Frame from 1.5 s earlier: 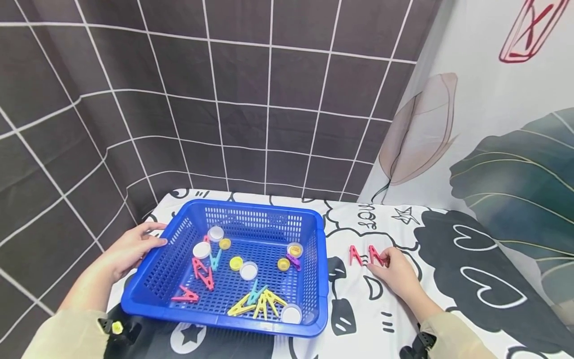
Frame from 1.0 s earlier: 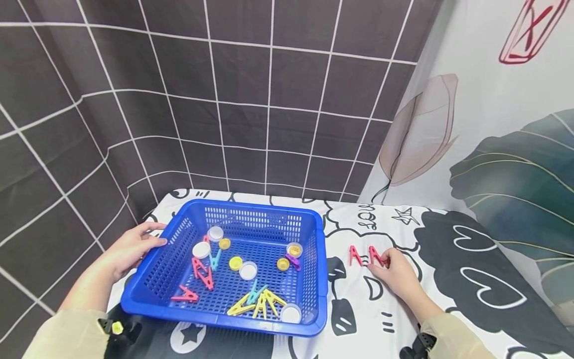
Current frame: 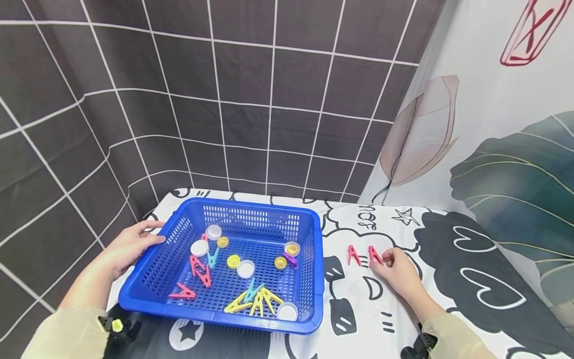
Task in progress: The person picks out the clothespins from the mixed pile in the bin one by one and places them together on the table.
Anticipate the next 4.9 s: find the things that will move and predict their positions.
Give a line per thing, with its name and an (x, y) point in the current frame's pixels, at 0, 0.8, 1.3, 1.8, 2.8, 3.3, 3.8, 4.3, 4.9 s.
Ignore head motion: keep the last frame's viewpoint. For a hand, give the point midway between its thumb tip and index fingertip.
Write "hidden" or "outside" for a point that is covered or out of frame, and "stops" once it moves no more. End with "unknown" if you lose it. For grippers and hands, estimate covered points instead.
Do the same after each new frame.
right hand: (383, 262) (367, 241) (344, 227) (312, 232) (288, 251) (284, 260) (285, 263) (291, 264) (285, 265)

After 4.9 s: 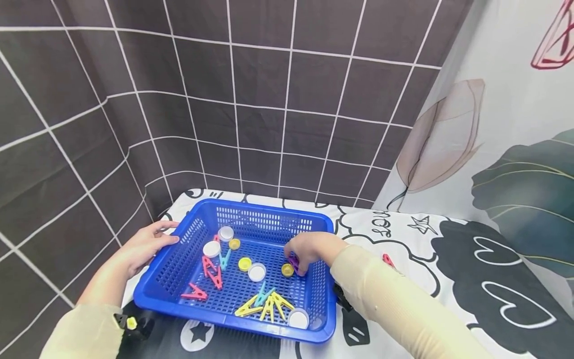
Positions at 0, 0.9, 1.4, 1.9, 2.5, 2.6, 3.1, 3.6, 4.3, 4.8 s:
purple clothespin: (294, 262) (303, 242) (309, 237) (317, 234) (338, 236) (341, 236) (370, 242) (392, 245) (412, 258) (411, 263)
right hand: (296, 269) (303, 244) (311, 239) (319, 237) (342, 237) (346, 238) (374, 244) (397, 248) (418, 259) (415, 263)

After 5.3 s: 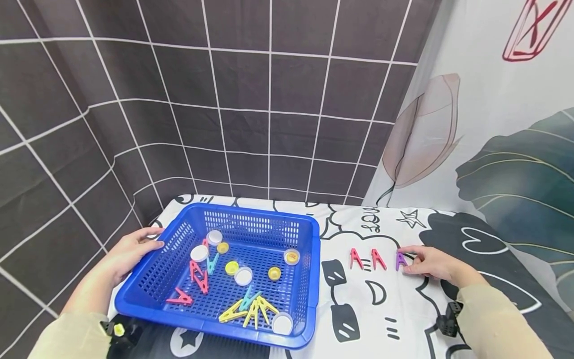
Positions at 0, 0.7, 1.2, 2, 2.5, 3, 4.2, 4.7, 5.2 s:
right hand: (405, 263) (402, 253) (381, 241) (342, 222) (318, 223) (298, 230) (270, 261) (264, 268) (247, 275)

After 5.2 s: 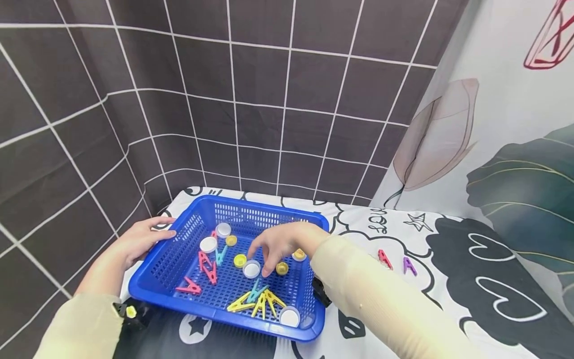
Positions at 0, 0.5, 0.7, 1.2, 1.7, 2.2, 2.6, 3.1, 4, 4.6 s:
teal clothespin: (256, 292) (256, 292) (256, 292) (256, 292) (256, 292) (256, 292) (255, 293) (253, 290) (258, 265) (277, 256)
right hand: (257, 269) (254, 272) (256, 277) (268, 285) (269, 287) (268, 287) (267, 287) (264, 282) (269, 258) (289, 253)

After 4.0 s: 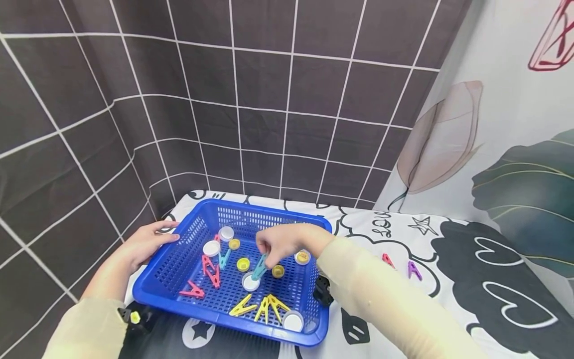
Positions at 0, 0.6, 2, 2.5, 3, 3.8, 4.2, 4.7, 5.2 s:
teal clothespin: (260, 268) (280, 259) (328, 254) (355, 247) (395, 255) (423, 258) (433, 261) (440, 272) (441, 275)
right hand: (272, 261) (291, 256) (343, 253) (372, 249) (411, 258) (437, 264) (447, 269) (453, 283) (452, 287)

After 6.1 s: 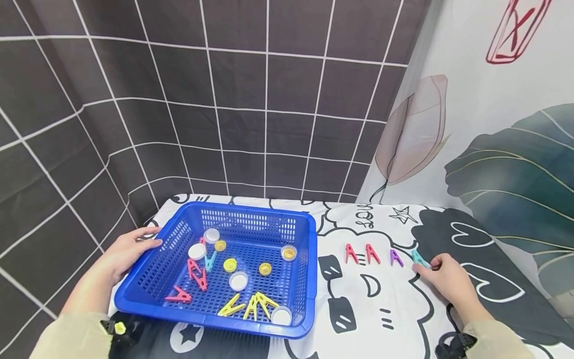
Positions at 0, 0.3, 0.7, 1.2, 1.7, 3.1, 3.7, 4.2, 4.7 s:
right hand: (431, 267) (430, 257) (405, 240) (368, 233) (340, 227) (265, 259) (259, 284) (257, 295) (261, 301)

